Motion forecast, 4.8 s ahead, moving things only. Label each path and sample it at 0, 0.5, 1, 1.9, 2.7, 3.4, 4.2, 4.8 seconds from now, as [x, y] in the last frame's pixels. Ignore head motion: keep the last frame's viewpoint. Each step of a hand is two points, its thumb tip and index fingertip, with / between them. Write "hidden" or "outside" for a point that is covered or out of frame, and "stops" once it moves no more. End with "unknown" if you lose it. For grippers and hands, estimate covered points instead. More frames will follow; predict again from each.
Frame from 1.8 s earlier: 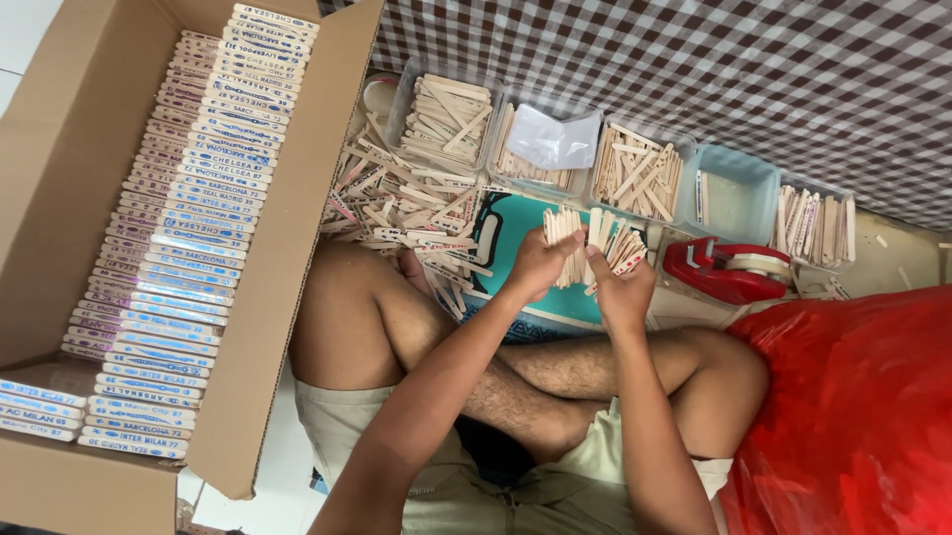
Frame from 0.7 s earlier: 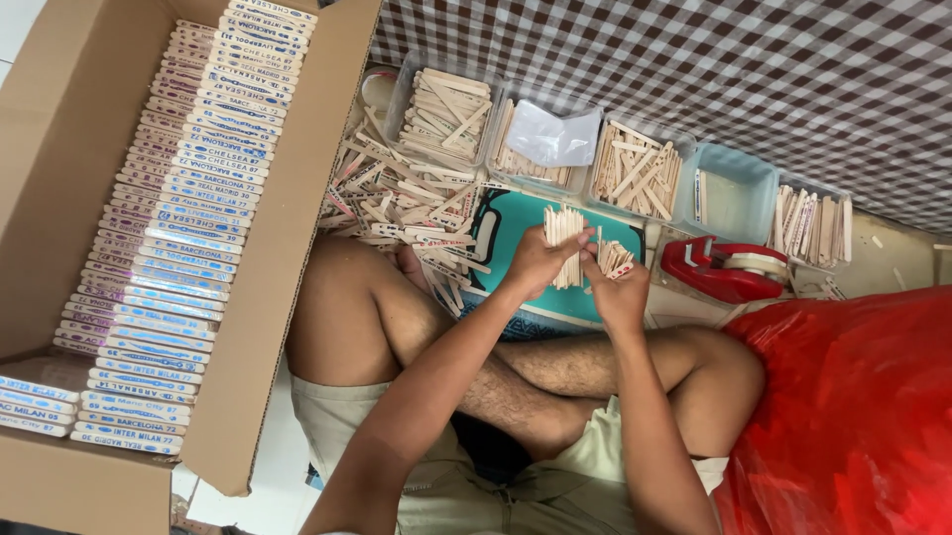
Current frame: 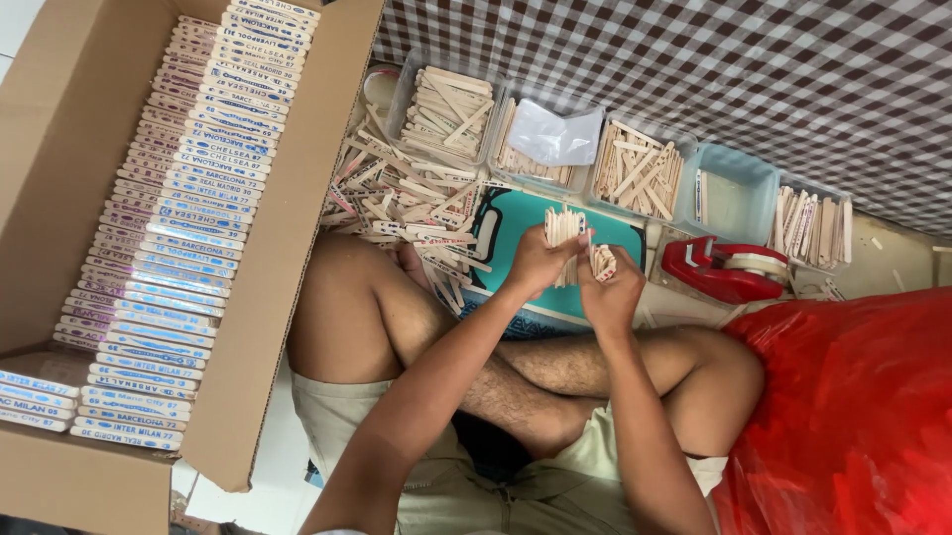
bundle of plain wooden sticks: [564, 235] [566, 236] [557, 233] [547, 228] [559, 235] [556, 235] [531, 217] [526, 214]
bunch of red-printed wooden sticks: [602, 263] [630, 244] [600, 246] [611, 250] [616, 248] [599, 241] [630, 238] [590, 232]
left hand: [590, 239]/[583, 230] [600, 236]/[590, 227] [577, 236]/[571, 232] [568, 225]/[552, 221] [590, 236]/[573, 229] [590, 234]/[574, 228] [561, 214]/[542, 207] [554, 208]/[525, 194]
right hand: [585, 254]/[588, 256] [608, 249]/[615, 241] [585, 252]/[593, 248] [589, 245]/[587, 259] [590, 244]/[601, 241] [589, 245]/[599, 236] [622, 227]/[615, 242] [580, 230]/[593, 237]

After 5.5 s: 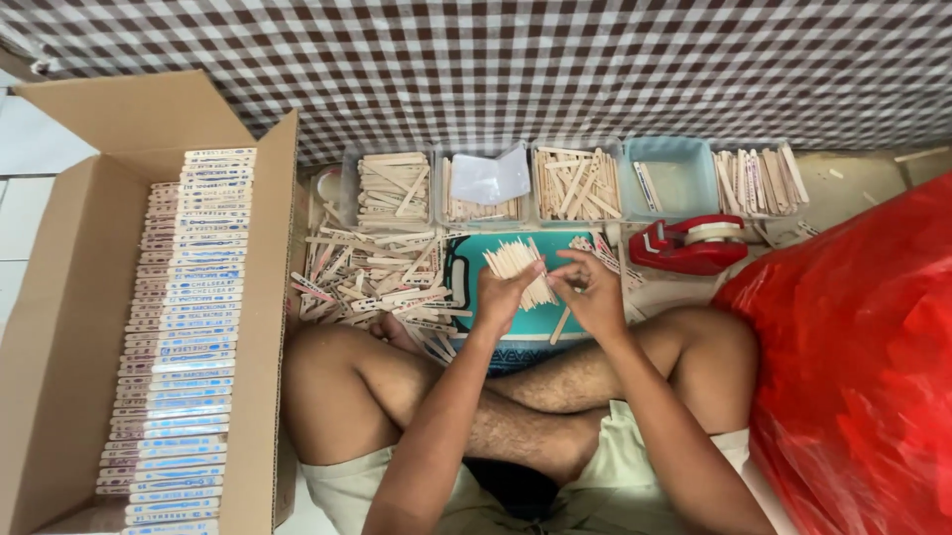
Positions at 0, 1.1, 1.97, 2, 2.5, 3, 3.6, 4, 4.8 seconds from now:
single plain wooden stick: [561, 324] [561, 324] [561, 324] [561, 324] [561, 324] [560, 303] hidden hidden hidden
left hand: [551, 264]/[536, 257] [560, 286]/[558, 274] [561, 302]/[555, 277] [561, 303]/[555, 278] [554, 286]/[554, 273] [518, 253]/[510, 244] [518, 260]/[517, 259] [518, 250]/[524, 250] [500, 274]/[505, 268]
right hand: [549, 280]/[557, 254] [484, 256]/[486, 256] [485, 265]/[501, 257] [483, 269]/[503, 259] [474, 265]/[486, 260] [557, 312]/[567, 318] [505, 306]/[516, 262] [514, 293]/[516, 258] [509, 294]/[510, 260]

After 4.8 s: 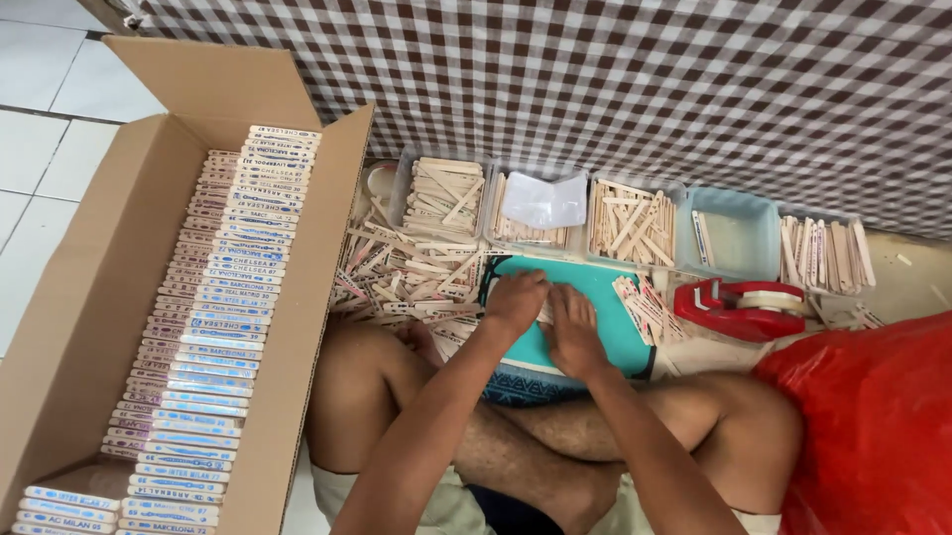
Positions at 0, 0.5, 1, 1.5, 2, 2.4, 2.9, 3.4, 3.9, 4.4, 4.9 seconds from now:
bundle of plain wooden sticks: [546, 309] [550, 305] [561, 310] [560, 313] [556, 311] [554, 305] [555, 302] [561, 302] stops
small clear plastic bag: hidden hidden [526, 234] [513, 291] [519, 293] [524, 290] [522, 305] [523, 311] [507, 287] [501, 282] [499, 281]
left hand: [534, 299]/[539, 294] [533, 287]/[542, 282] [523, 238]/[510, 227] [523, 283]/[502, 277] [533, 294]/[522, 288] [537, 289]/[532, 281] [521, 289]/[504, 240] [514, 318]/[528, 298] [520, 307]/[525, 294] [521, 301]/[530, 284] [531, 294]/[528, 296]
right hand: [540, 323]/[548, 288] [548, 325]/[549, 292] [564, 331]/[559, 297] [560, 334]/[556, 298] [555, 331]/[554, 296] [552, 324]/[552, 288] [552, 324]/[553, 288] [558, 318]/[561, 289] [561, 313]/[562, 289] [557, 315]/[564, 302] [559, 312]/[567, 297]

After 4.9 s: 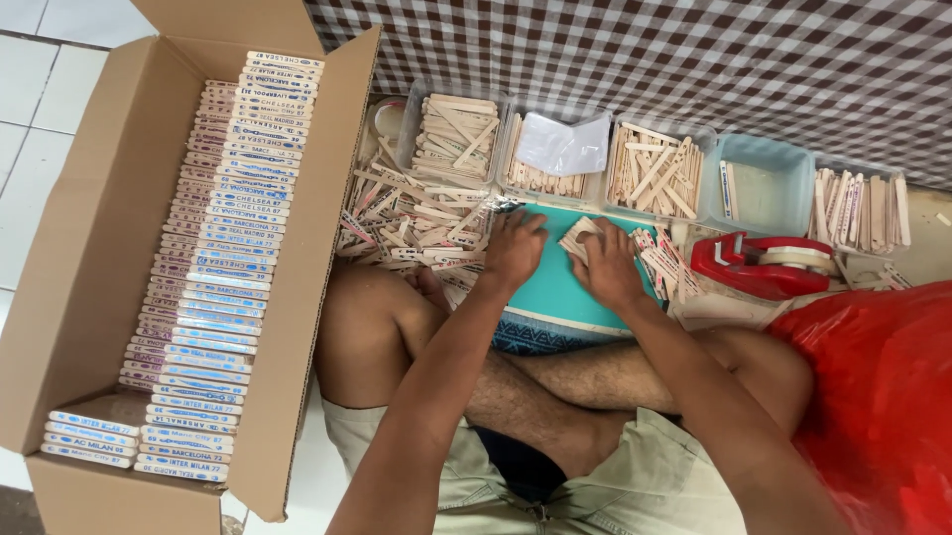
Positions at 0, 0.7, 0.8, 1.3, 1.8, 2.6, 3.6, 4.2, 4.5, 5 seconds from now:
small clear plastic bag: [512, 223] [526, 231] [526, 232] [529, 233] [526, 230] [542, 233] [527, 258] stops
left hand: [544, 237]/[541, 239] [548, 244]/[540, 250] [552, 244]/[542, 249] [558, 258]/[557, 243] [547, 252]/[556, 240] [546, 242]/[547, 208] [545, 247]/[543, 238] [548, 249]/[546, 237] [551, 238]/[545, 226] [551, 235]/[551, 226]

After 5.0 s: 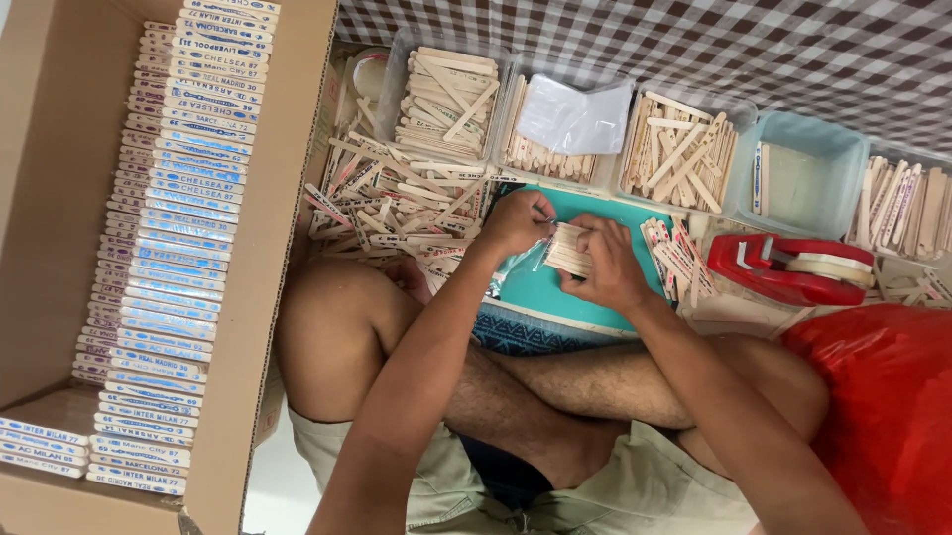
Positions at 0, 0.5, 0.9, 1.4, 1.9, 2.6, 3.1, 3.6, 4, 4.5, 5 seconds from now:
small clear plastic bag: [524, 259] [525, 267] [519, 260] [510, 251] [502, 242] [509, 242] [549, 251] [549, 251] [549, 251] [554, 264] [553, 263]
printed wooden label stick: [756, 177] [756, 177] [756, 177] [756, 177] [756, 177] [756, 177] [756, 177] [776, 167] [605, 261] [613, 283] [580, 289]
printed wooden label stick: [765, 178] [765, 178] [765, 178] [765, 178] [765, 178] [765, 178] [765, 178] [778, 172] [611, 268] [609, 277] [606, 285]
left hand: [552, 229]/[553, 218] [567, 254]/[566, 229] [552, 264]/[566, 220] [549, 279]/[561, 232] [563, 289]/[570, 241] [575, 280]/[585, 230] [585, 278]/[589, 228] [592, 264]/[597, 227] [604, 261]/[607, 240] [552, 283]/[563, 238] [558, 285]/[563, 239]
right hand: [567, 269]/[581, 252] [553, 275]/[577, 257] [550, 280]/[560, 237] [551, 295]/[564, 240] [572, 296]/[574, 243] [625, 247]/[627, 226] [787, 159]/[789, 166] [776, 166]/[782, 172] [605, 266]/[614, 256] [621, 284]/[615, 277] [587, 296]/[584, 286]

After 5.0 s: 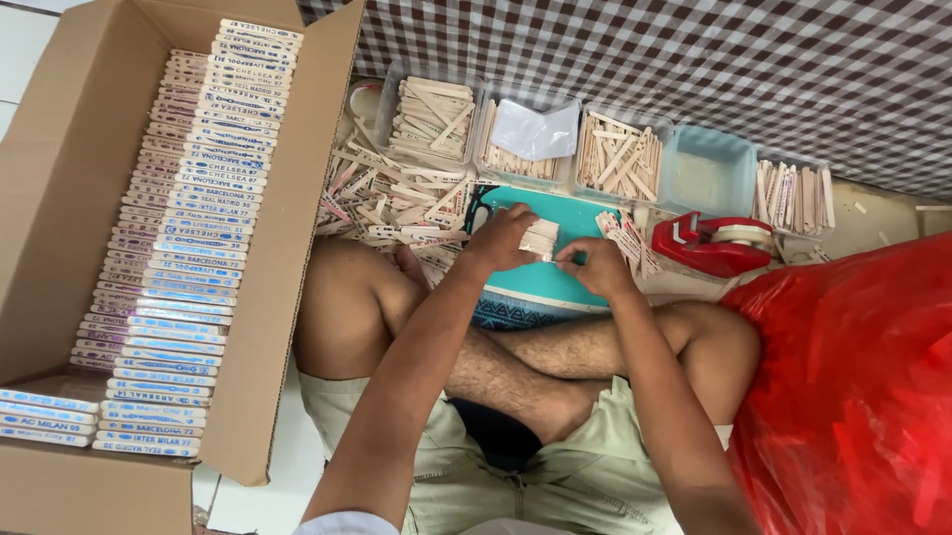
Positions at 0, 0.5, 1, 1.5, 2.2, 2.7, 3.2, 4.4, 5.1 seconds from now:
bundle of plain wooden sticks: [535, 238] [535, 236] [506, 227] [536, 235] [532, 244] [534, 244] [534, 238] [519, 234] [519, 234]
bunch of red-printed wooden sticks: [629, 241] [629, 241] [629, 241] [629, 241] [629, 241] [629, 241] [629, 241] [623, 236] [604, 230]
small clear plastic bag: [530, 239] [529, 237] [498, 227] [531, 236] [523, 245] [524, 245] [524, 240] [510, 234] [510, 234]
printed wooden label stick: [576, 251] [573, 263] [553, 236] [575, 241] [572, 238] hidden hidden hidden hidden
left hand: [535, 257]/[536, 220] [535, 253]/[535, 216] [562, 213]/[576, 211] [531, 256]/[533, 215] [542, 265]/[547, 225] [546, 267]/[547, 219] [552, 258]/[543, 210] [550, 252]/[533, 209] [585, 222]/[586, 223]
right hand: [560, 265]/[557, 257] [573, 258]/[571, 251] [553, 237]/[551, 227] [581, 250]/[578, 242] [595, 248]/[597, 237] [585, 229]/[580, 218] [572, 238]/[565, 223] [632, 253]/[637, 238] [613, 243]/[612, 227]

